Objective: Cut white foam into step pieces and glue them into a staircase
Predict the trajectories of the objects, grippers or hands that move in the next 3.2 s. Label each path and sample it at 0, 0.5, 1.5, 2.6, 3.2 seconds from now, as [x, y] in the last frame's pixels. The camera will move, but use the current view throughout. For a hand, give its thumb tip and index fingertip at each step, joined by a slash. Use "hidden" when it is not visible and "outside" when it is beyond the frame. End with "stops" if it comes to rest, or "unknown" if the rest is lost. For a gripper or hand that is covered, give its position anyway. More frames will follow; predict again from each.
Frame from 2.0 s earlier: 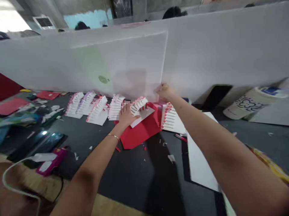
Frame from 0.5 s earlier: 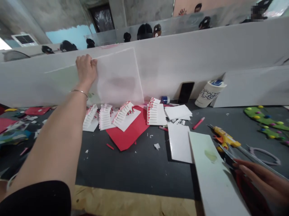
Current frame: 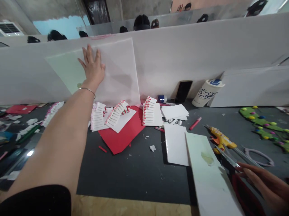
large white foam sheet with green logo: [106, 75] [106, 75] [98, 78] stops
long white foam strip: [210, 174] [210, 174] [196, 165] [208, 152] [191, 159]
white foam rectangle: [176, 144] [176, 144] [176, 139] [146, 168] [154, 153]
red and yellow handled scissors: [241, 182] [241, 181] outside stops
left hand: [104, 68]/[97, 52] [110, 66]/[101, 48] [173, 146]/[167, 136] [143, 156]/[142, 157] [145, 152]/[143, 144]

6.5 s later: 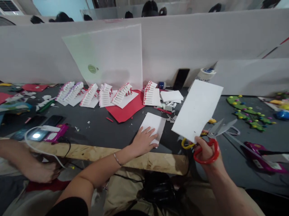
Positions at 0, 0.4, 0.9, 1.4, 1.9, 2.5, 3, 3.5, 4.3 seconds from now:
long white foam strip: [198, 110] [214, 109] [213, 108] [205, 108] [205, 108] [191, 112] [166, 118] stops
white foam rectangle: [152, 128] [154, 142] [153, 137] stops
red and yellow handled scissors: [207, 142] [224, 140] [225, 139] [219, 138] [219, 138] [209, 138] [199, 135] [197, 135] [197, 135]
small white foam step piece: hidden hidden hidden hidden [164, 94] [155, 122] [153, 136] [162, 150] [181, 140]
left hand: [158, 145]/[157, 136] [157, 148]/[158, 138] [159, 114]/[159, 114] [159, 104]/[161, 101] [162, 95]/[163, 95] [157, 124]/[151, 125] [152, 137]/[150, 137] [158, 148]/[157, 152] [164, 145]/[160, 157]
right hand: [194, 135]/[198, 130] [209, 135]/[214, 131] [211, 133]/[215, 128] [206, 132]/[209, 127] [206, 132]/[209, 127] [195, 134]/[197, 129] [190, 137]/[194, 130] [181, 147]/[177, 140] [184, 144]/[184, 149]

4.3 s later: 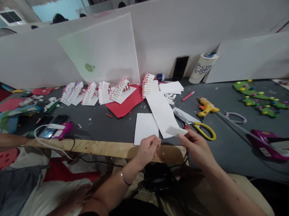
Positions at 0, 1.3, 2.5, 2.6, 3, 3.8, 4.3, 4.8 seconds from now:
small white foam step piece: [176, 131] [169, 132] [170, 141] [169, 141] [166, 142] [175, 148] [199, 166] [192, 150]
left hand: [159, 137]/[156, 148] [145, 126]/[143, 133] [138, 123]/[138, 129] [134, 123]/[137, 124] [137, 125]/[139, 125] [163, 127]/[153, 124] [159, 127]/[155, 125] [160, 123]/[154, 121]
right hand: [178, 135]/[180, 140] [171, 136]/[171, 137] [171, 136]/[176, 143] [170, 137]/[175, 143] [167, 142]/[170, 146] [184, 148]/[177, 149] [197, 157]/[195, 163] [194, 143]/[187, 147]

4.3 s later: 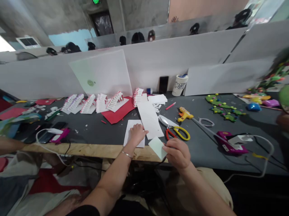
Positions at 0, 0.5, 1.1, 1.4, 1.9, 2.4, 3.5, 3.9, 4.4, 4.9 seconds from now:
long white foam strip: [149, 118] [149, 118] [149, 118] [147, 118] [152, 116] [162, 105] [170, 105] [183, 103] [182, 102] [191, 101]
white foam rectangle: [134, 133] [134, 133] [134, 133] [134, 133] [134, 133] [134, 133] [134, 133] [134, 133] [139, 127] [133, 104]
small white foam step piece: [158, 147] [162, 144] [140, 152] [132, 141] [136, 138] [142, 133] stops
left hand: [147, 131]/[143, 130] [147, 128]/[143, 127] [144, 143]/[142, 143] [140, 137]/[140, 135] [139, 137]/[140, 133] [143, 127]/[145, 130] [134, 102]/[131, 100] [138, 112]/[138, 110] [140, 118]/[137, 116] [131, 99]/[129, 100]
right hand: [164, 147]/[162, 150] [167, 139]/[160, 142] [155, 135]/[155, 130] [152, 132]/[159, 126] [154, 127]/[157, 125] [157, 119]/[160, 120] [164, 120]/[165, 121] [172, 122]/[172, 121] [172, 121]/[172, 120] [176, 121]/[177, 120]

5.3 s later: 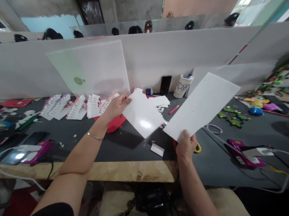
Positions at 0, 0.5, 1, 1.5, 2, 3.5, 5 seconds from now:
long white foam strip: [202, 108] [187, 108] [188, 108] [179, 109] [168, 108] [163, 104] [163, 104]
white foam rectangle: [143, 114] [131, 137] [129, 137] stops
small white foam step piece: [157, 149] [157, 149] [159, 151] [153, 140] [153, 137] stops
left hand: [130, 99]/[127, 103] [137, 116]/[132, 118] [158, 152]/[158, 146] [149, 139]/[151, 134] [150, 136]/[147, 131] [151, 139]/[150, 130] [154, 144]/[150, 129]
right hand: [185, 131]/[184, 129] [178, 130]/[176, 128] [179, 131]/[176, 128] [172, 130]/[170, 131] [163, 133]/[162, 132] [159, 138]/[160, 129] [159, 138]/[163, 131]

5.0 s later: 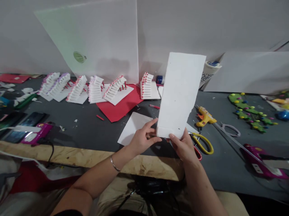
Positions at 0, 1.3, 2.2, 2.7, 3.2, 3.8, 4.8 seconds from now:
long white foam strip: [180, 95] [176, 97] [176, 95] [159, 98] [164, 88] [149, 82] [131, 83]
red and yellow handled scissors: [199, 142] [199, 142] [199, 142] [199, 142] [199, 142] [188, 136] [181, 146]
small white foam step piece: [164, 133] [163, 131] [162, 133] [156, 129] [158, 131] [149, 122] [142, 116]
left hand: [162, 140]/[158, 122] [161, 138]/[157, 122] [161, 133]/[158, 132] [157, 128]/[155, 128] [158, 129]/[155, 128] [148, 121]/[146, 120] [140, 116]/[140, 114]
right hand: [169, 133]/[172, 126] [167, 134]/[170, 125] [165, 135]/[171, 126] [164, 138]/[166, 129] [165, 134]/[164, 132] [186, 146]/[187, 141] [176, 149]/[172, 137]

